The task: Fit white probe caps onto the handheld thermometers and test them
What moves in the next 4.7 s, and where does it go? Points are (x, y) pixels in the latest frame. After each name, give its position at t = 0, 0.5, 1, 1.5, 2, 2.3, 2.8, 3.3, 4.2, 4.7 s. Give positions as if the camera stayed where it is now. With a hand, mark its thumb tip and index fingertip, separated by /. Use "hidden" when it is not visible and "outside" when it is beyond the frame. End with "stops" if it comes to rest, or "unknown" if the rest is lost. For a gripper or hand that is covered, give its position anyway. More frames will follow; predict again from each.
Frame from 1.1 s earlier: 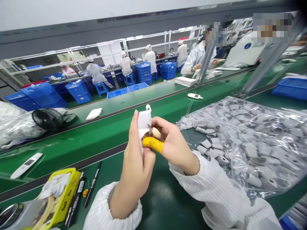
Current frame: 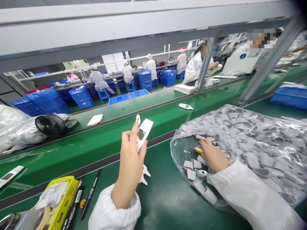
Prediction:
white handheld thermometer: (142, 134) (118, 137) (101, 146) stops
white handheld thermometer: (138, 119) (138, 119) (138, 116) (135, 117) (143, 156) (149, 156) (151, 151) (152, 150) (135, 143) (135, 141)
white probe cap: hidden (196, 149) (191, 151) (186, 149) (177, 123) (167, 122) (157, 130) (159, 131) (135, 123) (136, 125)
small pointed tool with cream handle: hidden (200, 153) (200, 159) (196, 157) (208, 135) (191, 129) (176, 137) (176, 141) (156, 131) (146, 140)
left hand: (143, 140)/(137, 121) (123, 136)/(119, 133) (133, 122)/(130, 121) (127, 114)/(132, 114) (150, 151)/(149, 127) (144, 153)/(142, 129) (159, 156)/(143, 124) (157, 154)/(151, 141) (144, 135)/(138, 131) (137, 138)/(138, 127)
right hand: (205, 150)/(198, 146) (206, 154)/(192, 145) (201, 157)/(188, 149) (198, 155)/(182, 146) (177, 122)/(173, 112) (170, 117)/(168, 115) (156, 129)/(153, 121) (155, 131)/(152, 125) (158, 132)/(156, 137) (151, 140)/(152, 145)

